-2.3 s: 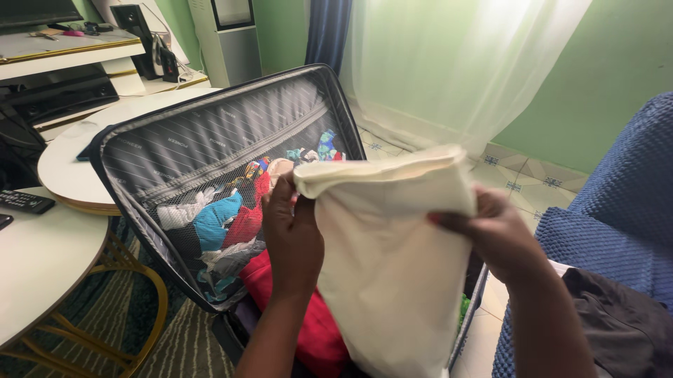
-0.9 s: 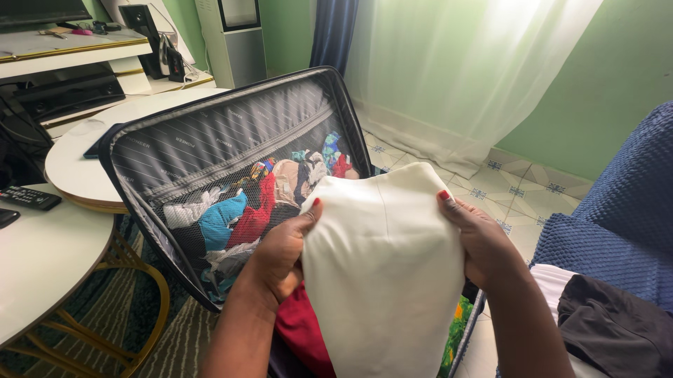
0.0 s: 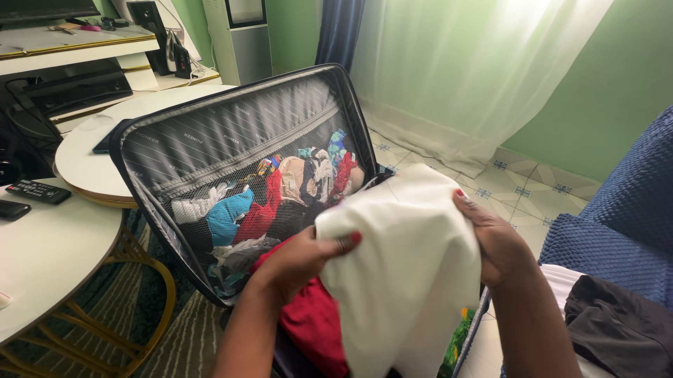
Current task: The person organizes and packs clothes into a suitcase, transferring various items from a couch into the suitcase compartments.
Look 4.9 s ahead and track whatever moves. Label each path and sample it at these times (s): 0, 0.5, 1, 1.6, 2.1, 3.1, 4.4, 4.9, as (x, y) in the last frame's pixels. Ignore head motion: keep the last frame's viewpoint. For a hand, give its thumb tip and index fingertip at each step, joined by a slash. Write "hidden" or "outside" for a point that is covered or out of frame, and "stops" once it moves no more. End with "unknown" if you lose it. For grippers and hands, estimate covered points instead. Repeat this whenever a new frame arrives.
white garment: (402, 268) (365, 262) (384, 270) (364, 260) (357, 265) (362, 267) (365, 257) (390, 265)
left hand: (360, 235)/(364, 222) (288, 188)/(329, 195) (312, 207)/(339, 221) (344, 235)/(352, 212) (319, 200)/(331, 202) (315, 211)/(322, 200) (301, 189)/(294, 196) (343, 252)/(345, 233)
right hand: (462, 191)/(432, 196) (448, 207)/(422, 206) (452, 199)/(436, 205) (437, 221)/(430, 206) (443, 205)/(430, 196) (432, 224)/(422, 194) (433, 201)/(427, 197) (447, 199)/(446, 195)

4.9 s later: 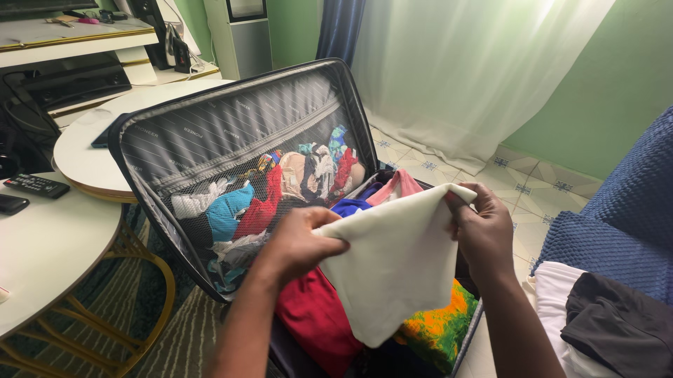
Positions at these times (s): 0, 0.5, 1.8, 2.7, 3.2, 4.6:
white garment: (391, 260) (430, 258) (364, 254) (351, 251) (382, 262) (363, 236)
left hand: (344, 247)/(346, 228) (396, 237)/(393, 206) (332, 225)/(327, 213) (288, 196)/(308, 200) (323, 219)/(340, 218) (331, 239)/(321, 259)
right hand: (451, 193)/(449, 189) (420, 205)/(408, 190) (438, 200)/(429, 192) (417, 219)/(402, 205) (442, 206)/(431, 200) (390, 223)/(392, 196)

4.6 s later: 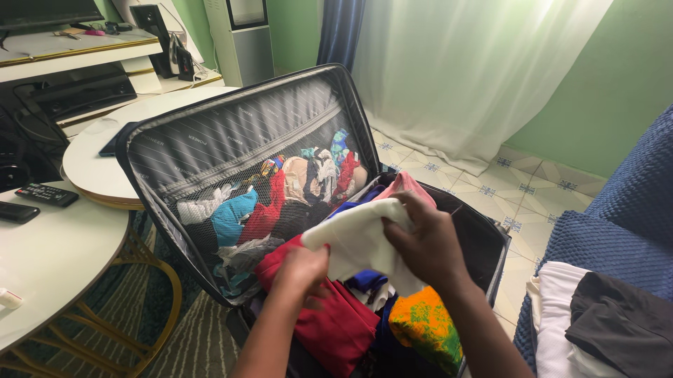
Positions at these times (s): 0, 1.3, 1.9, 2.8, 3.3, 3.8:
white garment: (363, 239) (422, 236) (472, 264) (442, 296) (429, 297) (431, 295)
left hand: (332, 243)/(322, 264) (389, 244)/(399, 219) (430, 260)/(439, 243) (399, 312)/(391, 300) (398, 315)/(385, 297) (409, 328)/(391, 302)
right hand: (389, 226)/(391, 200) (450, 218)/(417, 223) (467, 255)/(450, 249) (451, 306)/(483, 288) (398, 321)/(438, 275) (400, 322)/(447, 279)

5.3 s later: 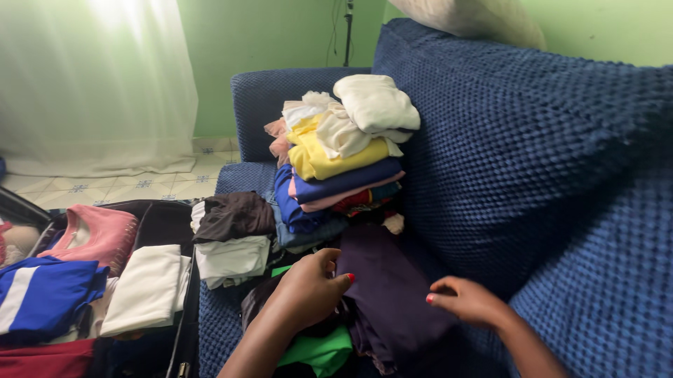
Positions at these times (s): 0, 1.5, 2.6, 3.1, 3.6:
dark navy garment: (389, 289) (263, 173) (252, 217) (233, 226) (13, 257)
dark navy folded garment: hidden (369, 271) (390, 288) (408, 254) (220, 179)
left hand: (350, 279)/(334, 252) (298, 214)/(189, 151) (254, 215)/(233, 208) (233, 220)/(210, 213) (10, 252)/outside
right hand: (430, 299)/(433, 290) (309, 124)/(291, 120) (390, 270)/(400, 265) (403, 216)/(403, 222) (242, 150)/(246, 138)

